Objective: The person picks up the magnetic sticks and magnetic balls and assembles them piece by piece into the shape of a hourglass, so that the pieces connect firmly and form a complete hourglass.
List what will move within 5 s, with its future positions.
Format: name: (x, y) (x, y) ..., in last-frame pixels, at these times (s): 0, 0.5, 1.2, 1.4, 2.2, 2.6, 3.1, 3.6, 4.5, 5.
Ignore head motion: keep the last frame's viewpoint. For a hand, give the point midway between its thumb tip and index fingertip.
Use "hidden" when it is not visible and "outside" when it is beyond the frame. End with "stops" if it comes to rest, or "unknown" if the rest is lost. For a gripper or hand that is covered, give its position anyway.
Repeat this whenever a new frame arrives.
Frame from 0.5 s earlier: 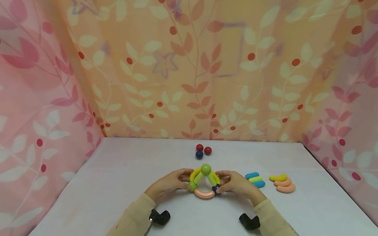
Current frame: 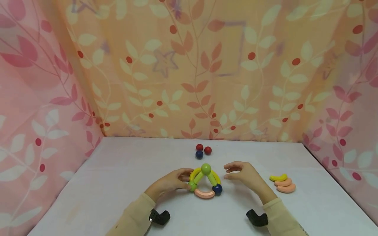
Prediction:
blue magnetic stick: (251, 176) (251, 176) (251, 176) (250, 175) (246, 169) (228, 163) (219, 160) (214, 159) stops
right hand: (224, 173) (246, 170) (252, 173) (251, 173) (245, 171) (226, 165) (217, 159) (213, 159) (227, 162) (240, 168)

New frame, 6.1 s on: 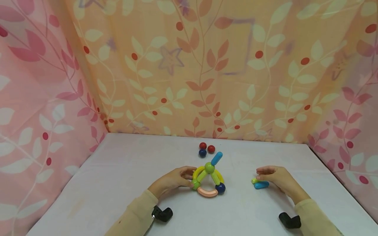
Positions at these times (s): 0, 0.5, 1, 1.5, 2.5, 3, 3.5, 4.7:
magnetic pyramid with ring base: (209, 181) (209, 181) (209, 181) (209, 182) (207, 183) (206, 183) (204, 183) (205, 189)
blue magnetic stick: (217, 158) (217, 158) (217, 158) (217, 160) (212, 159) (211, 159) (208, 159) (207, 163)
light green magnetic stick: (258, 180) (256, 178) (255, 178) (254, 174) (228, 169) (224, 173) (225, 168) (217, 168)
left hand: (195, 178) (195, 179) (195, 177) (200, 173) (197, 169) (202, 171) (196, 172) (195, 185)
right hand: (257, 175) (254, 176) (254, 178) (253, 175) (228, 167) (224, 170) (225, 166) (216, 167)

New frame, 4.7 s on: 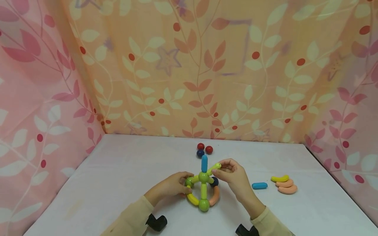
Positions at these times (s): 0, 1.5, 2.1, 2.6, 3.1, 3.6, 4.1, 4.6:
left hand: (193, 186) (191, 169) (198, 155) (201, 154) (196, 158) (195, 149) (199, 144) (204, 145)

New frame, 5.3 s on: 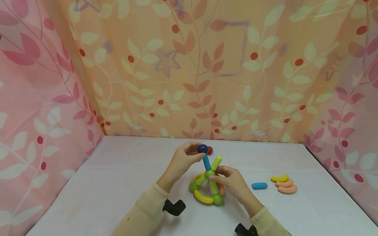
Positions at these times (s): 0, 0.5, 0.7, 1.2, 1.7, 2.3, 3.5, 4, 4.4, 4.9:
red magnetic ball: (210, 150) (210, 150) (210, 150) (210, 150) (210, 150) (214, 153) (222, 153) stops
left hand: (204, 150) (205, 160) (206, 164) (209, 172) (209, 173) (209, 172) (209, 172) (209, 171) stops
right hand: (210, 173) (221, 159) (219, 151) (211, 147) (207, 148) (213, 151) (222, 151) (221, 151) (221, 152) (227, 155)

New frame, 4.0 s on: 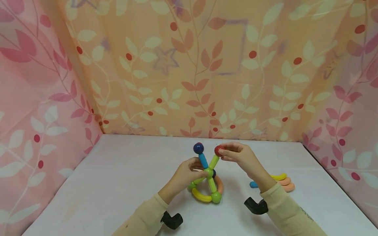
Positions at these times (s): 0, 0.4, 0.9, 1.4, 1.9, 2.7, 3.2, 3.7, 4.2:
light green magnetic stick: (214, 162) (214, 162) (214, 162) (214, 162) (214, 162) (211, 159) (208, 156) stops
blue magnetic stick: (255, 184) (255, 184) (255, 184) (255, 184) (255, 184) (254, 186) (249, 187) (238, 175) (223, 165)
dark blue magnetic ball: (198, 148) (198, 148) (198, 148) (198, 148) (198, 148) (194, 148) (191, 147) stops
red magnetic ball: (219, 151) (219, 151) (220, 151) (220, 151) (220, 151) (216, 147) (212, 144) stops
right hand: (219, 150) (219, 151) (225, 154) (247, 167) (256, 176) (252, 186) (246, 186) (238, 174) (223, 164)

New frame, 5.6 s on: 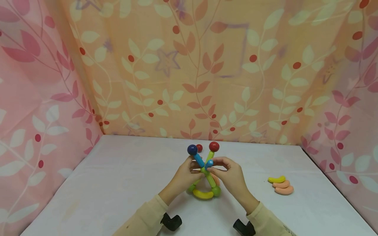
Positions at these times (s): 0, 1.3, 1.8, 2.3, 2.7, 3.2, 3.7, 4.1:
red magnetic ball: (199, 148) (199, 148) (199, 148) (205, 148) (209, 148) (226, 155) (224, 154) (216, 158)

